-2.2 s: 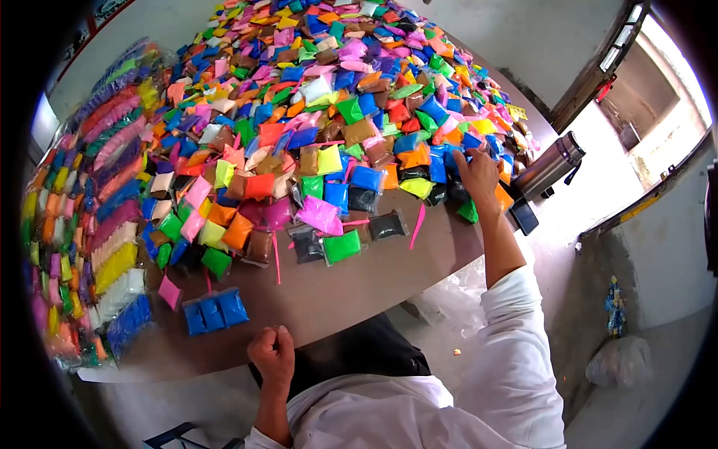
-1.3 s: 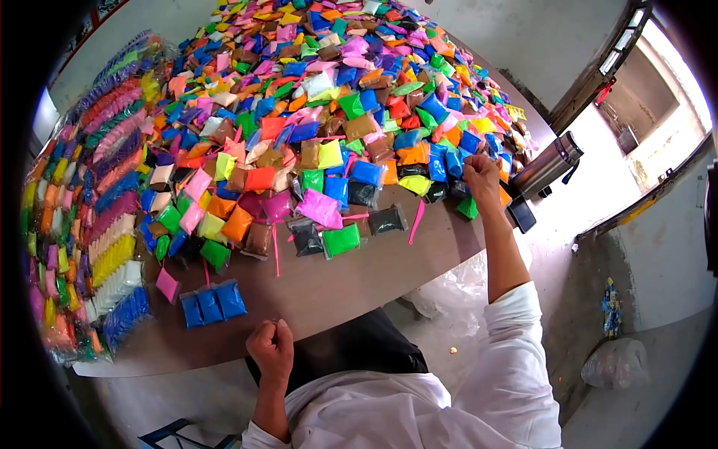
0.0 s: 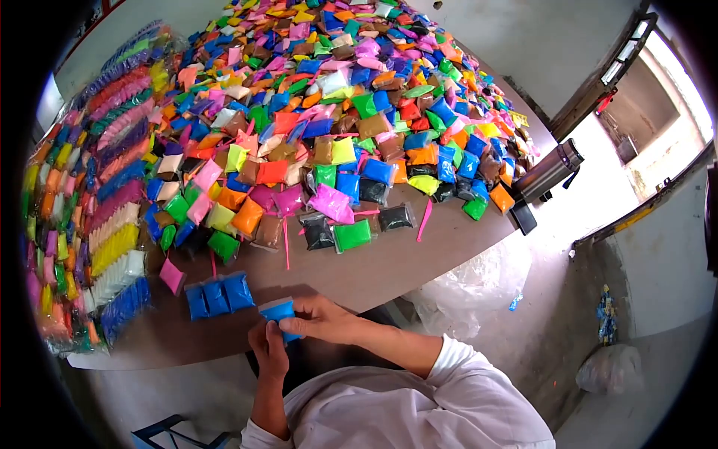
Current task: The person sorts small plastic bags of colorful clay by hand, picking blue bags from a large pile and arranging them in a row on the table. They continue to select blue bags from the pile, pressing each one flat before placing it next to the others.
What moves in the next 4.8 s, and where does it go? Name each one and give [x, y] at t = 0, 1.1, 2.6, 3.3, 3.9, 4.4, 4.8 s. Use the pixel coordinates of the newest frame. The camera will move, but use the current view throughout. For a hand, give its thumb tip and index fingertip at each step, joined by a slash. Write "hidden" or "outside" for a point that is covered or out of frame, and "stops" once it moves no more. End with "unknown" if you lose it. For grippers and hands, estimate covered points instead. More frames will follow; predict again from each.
light blue clay bag: [280, 318] [291, 308] [251, 285] stops
light blue clay bag: hidden hidden hidden [412, 137] [294, 288] [244, 327] [247, 336]
left hand: [271, 321]/[282, 337] [296, 322]/[293, 325] [293, 322]/[285, 338] [291, 318]/[286, 333] [297, 324]/[289, 335] [280, 322]/[291, 322] [273, 321]/[287, 329]
right hand: [286, 323]/[276, 321] [289, 312]/[281, 309] [303, 241]/[302, 232] [421, 141]/[424, 145] [324, 279]/[317, 269] [286, 326]/[284, 323] [286, 333]/[286, 326]

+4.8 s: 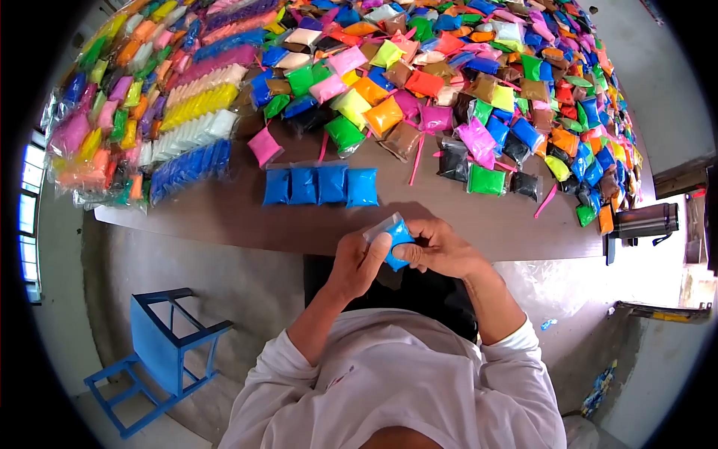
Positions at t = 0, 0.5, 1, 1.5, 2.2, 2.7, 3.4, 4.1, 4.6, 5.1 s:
light blue clay bag: [361, 186] [361, 186] [361, 186] [361, 186] [361, 186] [360, 188] [357, 191] [341, 198] [347, 201] [347, 201]
light blue clay bag: [394, 241] [395, 240] [396, 241] [398, 236] [382, 186] [335, 193] [335, 193] [335, 193] [393, 190] [394, 201]
blue clay bag: [332, 184] [332, 184] [332, 184] [332, 184] [332, 184] [323, 180] [325, 185] [318, 193] stops
left hand: [386, 234]/[388, 248] [384, 235]/[390, 245] [389, 234]/[392, 246] [395, 237]/[390, 252] [397, 243]/[382, 256] [395, 246]/[381, 257] [395, 250]/[382, 259] [394, 248]/[382, 258] stops
right hand: [394, 253]/[389, 245] [409, 250]/[401, 251] [402, 245]/[395, 244] [406, 240]/[401, 235] [405, 194]/[423, 188] [316, 193]/[308, 161] [339, 184]/[335, 151] [340, 218]/[325, 181] [412, 203]/[415, 177] [388, 220]/[393, 198]

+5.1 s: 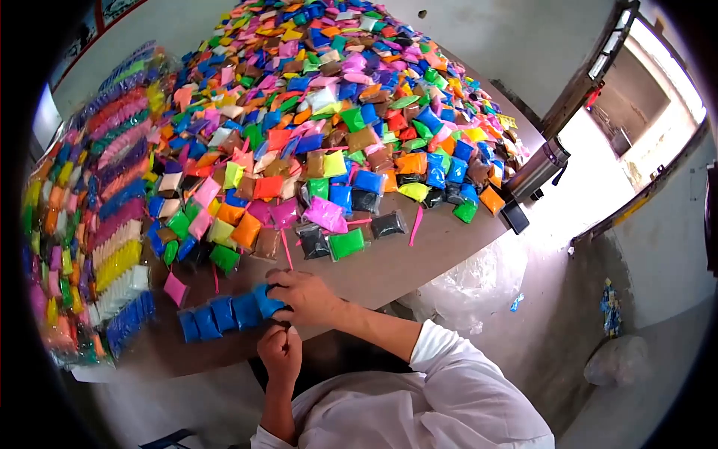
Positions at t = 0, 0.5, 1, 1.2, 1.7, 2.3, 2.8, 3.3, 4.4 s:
light blue clay bag: hidden hidden hidden hidden hidden hidden [445, 116] [456, 107] [330, 306]
left hand: [293, 329]/[288, 344] [297, 324]/[293, 342] [298, 313]/[296, 333] [299, 312]/[297, 332] [298, 313]/[297, 334] [296, 315]/[297, 334] [294, 315]/[297, 332] [295, 314]/[297, 331] [332, 311]/[338, 321]
right hand: [280, 313]/[274, 296] [343, 255]/[347, 246] [482, 163]/[498, 155] [482, 150]/[497, 146] [461, 146]/[476, 142] [426, 136]/[428, 142] [448, 119]/[453, 118] [472, 106]/[466, 108] [342, 289]/[331, 284]

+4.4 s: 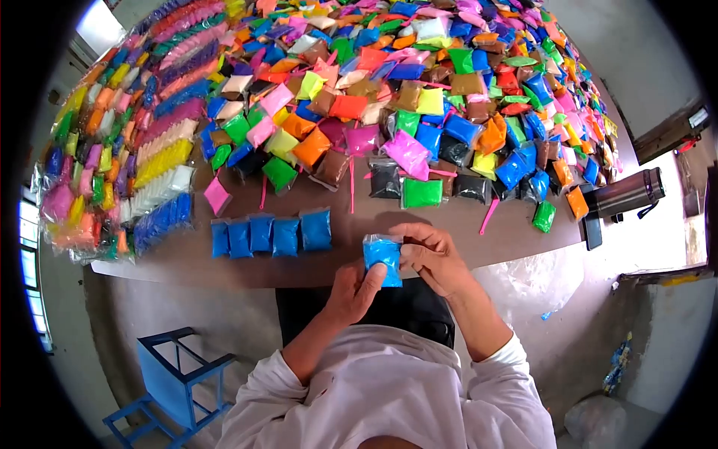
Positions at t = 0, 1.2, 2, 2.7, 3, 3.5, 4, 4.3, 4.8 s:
light blue clay bag: [383, 260] [378, 279] [384, 286] stops
pink plastic clay tool: [489, 216] [489, 216] [489, 216] [483, 235] [479, 244] [459, 272] [431, 267] [430, 265] [435, 260]
left hand: [383, 268]/[385, 277] [394, 285]/[387, 279] [393, 289]/[388, 283] [396, 288]/[389, 284] [395, 285]/[389, 282] [394, 286]/[388, 278] [397, 289]/[388, 280] stops
right hand: [403, 246]/[392, 235] [397, 277]/[395, 266] [402, 275]/[399, 274] [487, 265]/[487, 233] [483, 269]/[482, 237] [455, 273]/[444, 269] [423, 271]/[423, 264] [420, 267]/[419, 263] [426, 263]/[424, 257]

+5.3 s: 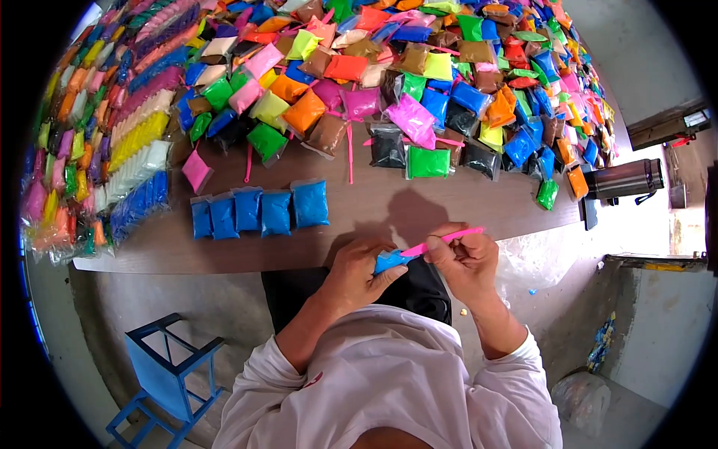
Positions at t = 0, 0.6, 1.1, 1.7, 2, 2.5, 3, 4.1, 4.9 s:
pink plastic clay tool: [442, 240] [480, 172] [478, 178] stops
right hand: [428, 245]/[428, 236] [464, 203]/[473, 196] [403, 257]/[397, 237] [403, 258]/[395, 242] [398, 260]/[389, 246] [401, 260]/[399, 253] [394, 260]/[390, 248] [411, 257]/[409, 250] [415, 234]/[407, 232]

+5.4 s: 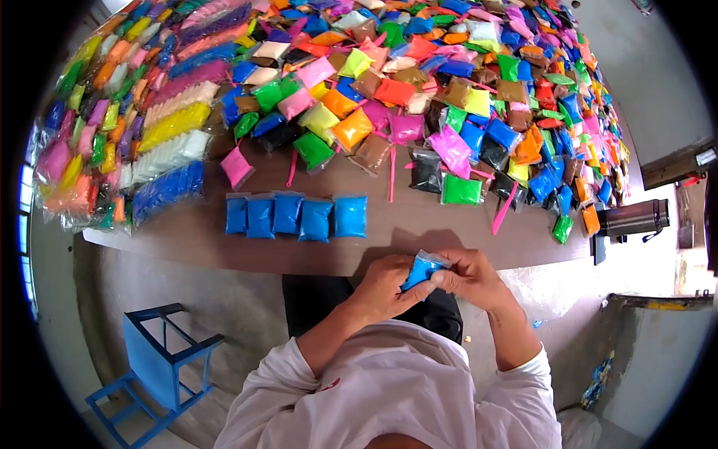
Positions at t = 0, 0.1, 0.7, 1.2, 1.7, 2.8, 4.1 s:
light blue clay bag: [423, 271] [423, 272] [384, 224] [384, 216] stops
left hand: [435, 285]/[426, 275] [435, 286]/[428, 271] [427, 288]/[416, 285] [426, 290]/[421, 285] [431, 289]/[424, 288] [434, 275]/[424, 280] [437, 268]/[431, 273]
right hand: [434, 269]/[429, 272] [436, 272]/[434, 276] [391, 212]/[401, 198] [388, 235]/[393, 219] [464, 154]/[472, 129] [552, 71]/[548, 73] [534, 53]/[555, 55]

